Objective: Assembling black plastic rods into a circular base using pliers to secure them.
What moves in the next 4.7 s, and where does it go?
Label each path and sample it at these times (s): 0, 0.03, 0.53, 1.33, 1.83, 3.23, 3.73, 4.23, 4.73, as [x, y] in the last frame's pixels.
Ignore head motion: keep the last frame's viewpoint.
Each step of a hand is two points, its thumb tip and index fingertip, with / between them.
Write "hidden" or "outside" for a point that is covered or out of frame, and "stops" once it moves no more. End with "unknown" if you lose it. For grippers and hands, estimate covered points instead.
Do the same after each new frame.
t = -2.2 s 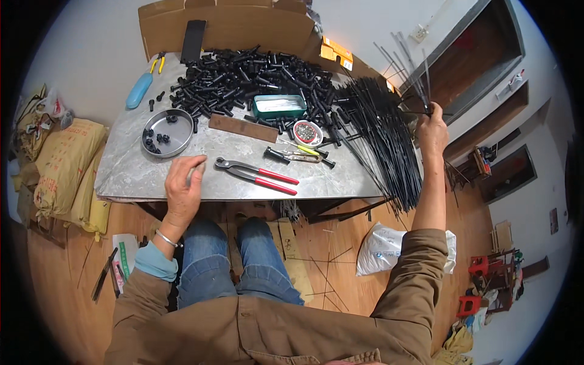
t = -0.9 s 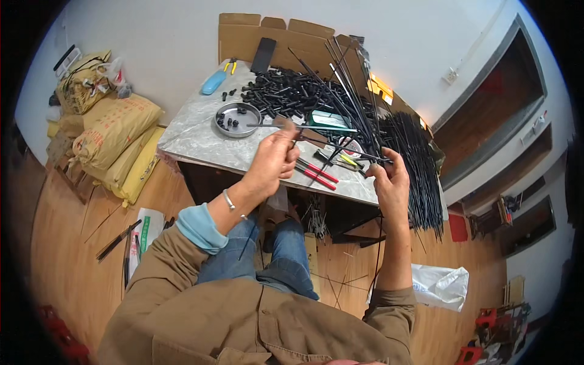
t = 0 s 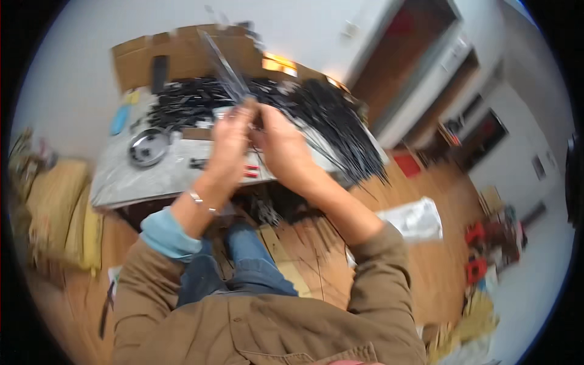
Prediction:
bundle of thin black rods: [246, 102] [239, 101] [241, 103] [179, 70] [181, 102] [235, 106] [236, 117] [235, 105] [241, 108]
left hand: [259, 105]/[262, 111] [249, 100]/[252, 106] [241, 84]/[242, 83] outside/[209, 2] [184, 67]/[159, 60] [242, 90]/[244, 90] [239, 86]/[246, 90] [248, 76]/[253, 90] [251, 79]/[256, 81]
right hand: [263, 134]/[267, 115] [257, 131]/[261, 110] [242, 131]/[252, 120] [184, 50]/[177, 61] [184, 102]/[177, 113] [309, 114]/[302, 119] [267, 142]/[262, 150] [328, 133]/[330, 134] [332, 130]/[333, 130]

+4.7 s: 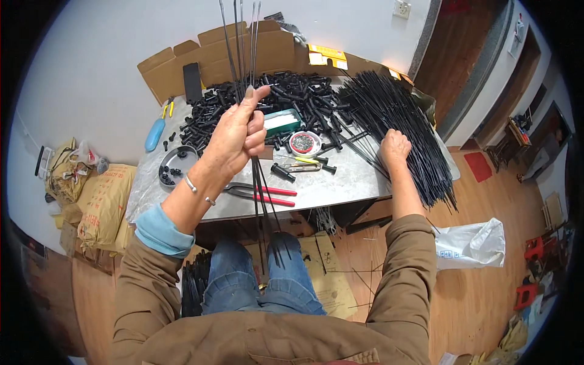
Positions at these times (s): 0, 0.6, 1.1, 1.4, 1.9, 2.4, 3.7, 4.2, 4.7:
bundle of thin black rods: [253, 132] [252, 124] [250, 126] [263, 133] [269, 118] [226, 139] [205, 140] [209, 140] [210, 157]
single thin black rod: hidden hidden [398, 123] [411, 105] [284, 135] hidden hidden hidden hidden
left hand: [257, 95]/[272, 93] [262, 107]/[271, 98] [257, 109]/[271, 105] [272, 114]/[283, 108] [275, 102]/[286, 109] [226, 116]/[238, 111] [212, 126]/[229, 118] [217, 128]/[235, 124] [218, 176]/[233, 171]
right hand: [390, 137]/[391, 138] [385, 135]/[390, 137] [390, 128]/[392, 131] [394, 96]/[397, 99] [294, 141]/[293, 129] [272, 190]/[271, 173] [395, 91]/[400, 91] [296, 125]/[296, 99] [242, 139]/[232, 119]

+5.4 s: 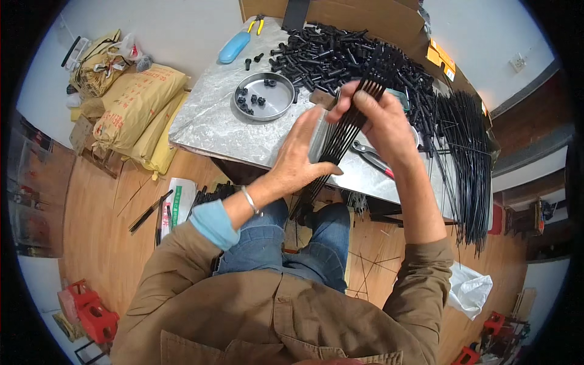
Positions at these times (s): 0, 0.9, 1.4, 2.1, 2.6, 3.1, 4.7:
bundle of thin black rods: [347, 128] [344, 142] [339, 142] [343, 150] [337, 148] [334, 150] [336, 158]
short silver wire: hidden hidden hidden hidden [392, 84] [392, 68] [380, 123]
left hand: [336, 167]/[326, 115] [369, 124]/[376, 123] [364, 127]/[371, 127] [364, 145]/[370, 141] [362, 136]/[374, 126] [366, 135]/[376, 128] [369, 136]/[376, 135]
right hand: [355, 93]/[342, 92] [379, 100]/[376, 98] [375, 98]/[377, 95] [377, 97]/[379, 95] [390, 83]/[390, 82] [402, 66]/[400, 64] [390, 123]/[397, 123]

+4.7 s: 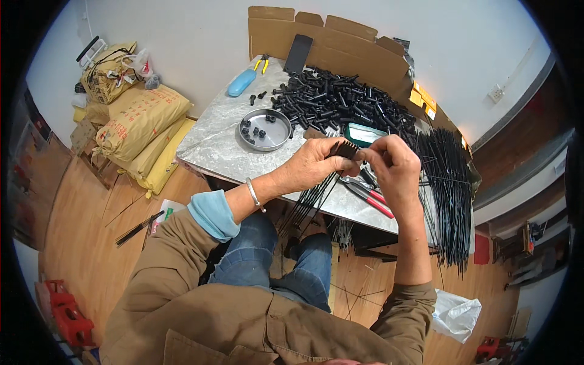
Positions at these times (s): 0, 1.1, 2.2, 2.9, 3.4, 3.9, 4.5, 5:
bundle of thin black rods: [324, 180] [323, 178] [330, 177] [324, 188] [319, 195] [319, 195] [315, 189] [315, 190]
short silver wire: [360, 151] [345, 156] hidden [383, 147] [369, 173] [367, 198] [357, 201] [364, 196]
short silver wire: hidden hidden hidden hidden [366, 133] [335, 142] [331, 139] [331, 137]
left hand: [352, 162]/[357, 161] [345, 174]/[346, 165] [331, 202]/[342, 177] [321, 215]/[329, 171] [316, 221]/[326, 177] stops
right hand: [369, 151]/[374, 151] [342, 156]/[364, 149] [335, 138]/[348, 141] [368, 138]/[370, 137] [369, 132]/[370, 131] [348, 146]/[345, 142] [344, 144]/[341, 140] [342, 139]/[342, 137]

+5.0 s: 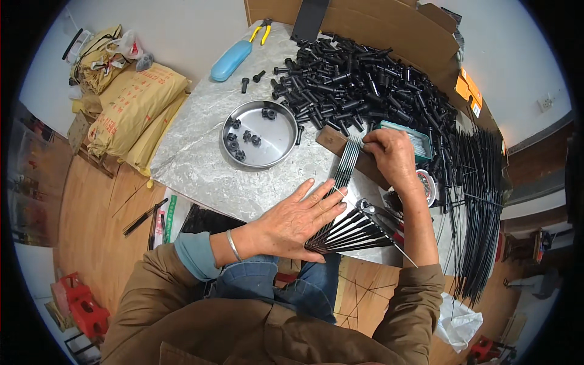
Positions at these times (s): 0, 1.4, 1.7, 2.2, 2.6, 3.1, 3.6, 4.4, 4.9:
bundle of thin black rods: [328, 224] [331, 224] [330, 229] [330, 235] stops
short silver wire: [391, 239] [407, 231] [409, 240] [404, 250] [405, 250] [408, 252] [411, 252] stops
short silver wire: [356, 141] [355, 142] [359, 148] [362, 153] [360, 153] stops
short silver wire: hidden hidden hidden [413, 142] [363, 149] [362, 148] [363, 148] [363, 146] [368, 150]
left hand: [323, 260]/[344, 204] [324, 260]/[343, 204] [322, 263]/[343, 208] [317, 267]/[344, 215] stops
right hand: [370, 145]/[371, 142] [391, 127]/[392, 122] [407, 143]/[407, 140] [415, 142]/[417, 140] [385, 158]/[381, 153] [382, 156]/[377, 152] [381, 155]/[377, 151] [374, 149]/[372, 144] [388, 158]/[385, 155]

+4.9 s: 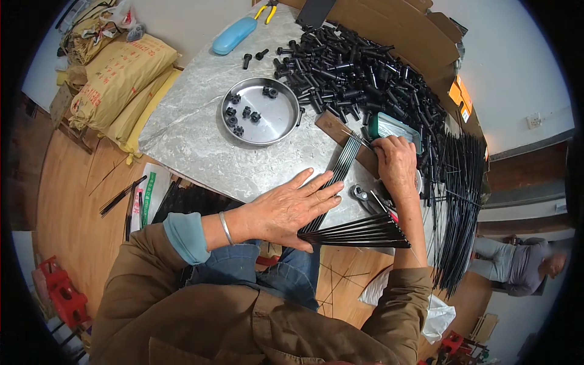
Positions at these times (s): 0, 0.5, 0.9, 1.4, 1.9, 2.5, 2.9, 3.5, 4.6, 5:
bundle of thin black rods: [322, 219] [321, 219] [322, 220] [332, 191] [267, 244] [255, 283] [351, 223] [297, 247] [291, 305] [292, 300]
short silver wire: [353, 137] [352, 135] [351, 135] [332, 222] [306, 306] hidden hidden [298, 225] [307, 264] [319, 265]
short silver wire: [361, 138] [358, 134] [357, 134] [338, 223] [311, 309] hidden hidden [304, 222] [313, 261] [323, 262]
left hand: [311, 249]/[337, 199] [310, 249]/[337, 199] [310, 246]/[338, 198] [318, 240]/[346, 214] [255, 257]/[249, 244] [283, 284]/[277, 285] [358, 252]/[357, 249] [304, 270]/[309, 266] [325, 281]/[326, 268] [324, 277]/[328, 264]
right hand: [380, 148]/[378, 145] [375, 142]/[374, 139] [382, 141]/[379, 132] [338, 184]/[332, 167] [293, 282]/[288, 278] [288, 326]/[279, 311] [287, 264]/[288, 241] [255, 290]/[256, 283] [339, 272]/[341, 268] [344, 271]/[343, 276]

